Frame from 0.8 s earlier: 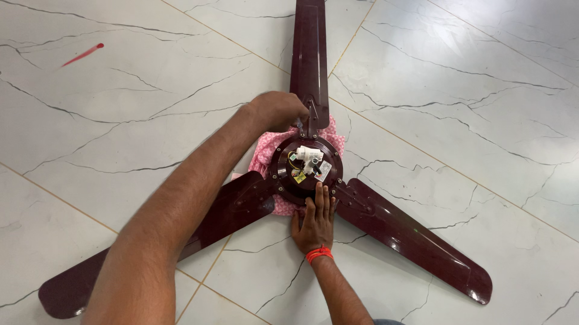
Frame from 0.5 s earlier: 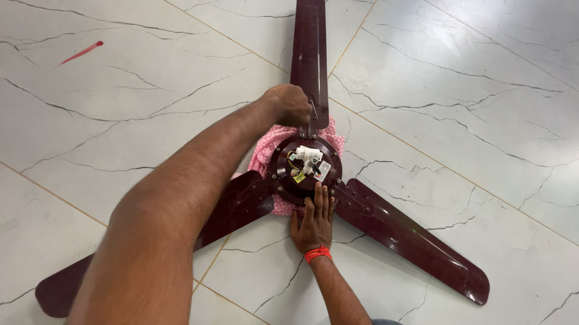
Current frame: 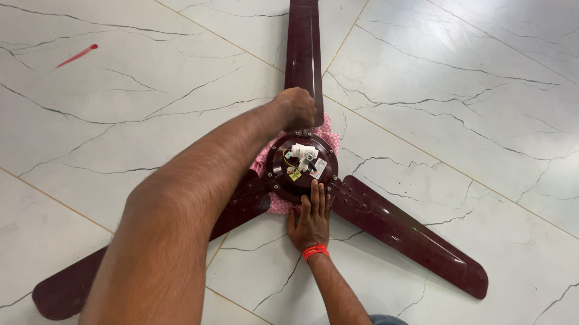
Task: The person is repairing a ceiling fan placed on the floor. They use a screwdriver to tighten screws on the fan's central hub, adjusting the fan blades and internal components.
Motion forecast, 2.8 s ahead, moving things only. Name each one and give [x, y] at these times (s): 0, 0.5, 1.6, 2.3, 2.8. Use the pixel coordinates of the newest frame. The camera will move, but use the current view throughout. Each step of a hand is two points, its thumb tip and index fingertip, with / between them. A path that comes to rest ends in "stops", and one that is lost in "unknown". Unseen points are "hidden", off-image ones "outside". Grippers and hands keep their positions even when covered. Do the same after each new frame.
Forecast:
screwdriver: hidden hidden [317, 111] [315, 116] [314, 123]
left hand: [291, 126]/[288, 121] [299, 128]/[296, 123] [320, 88]/[326, 100] [320, 107]/[326, 112] [331, 123]/[327, 116]

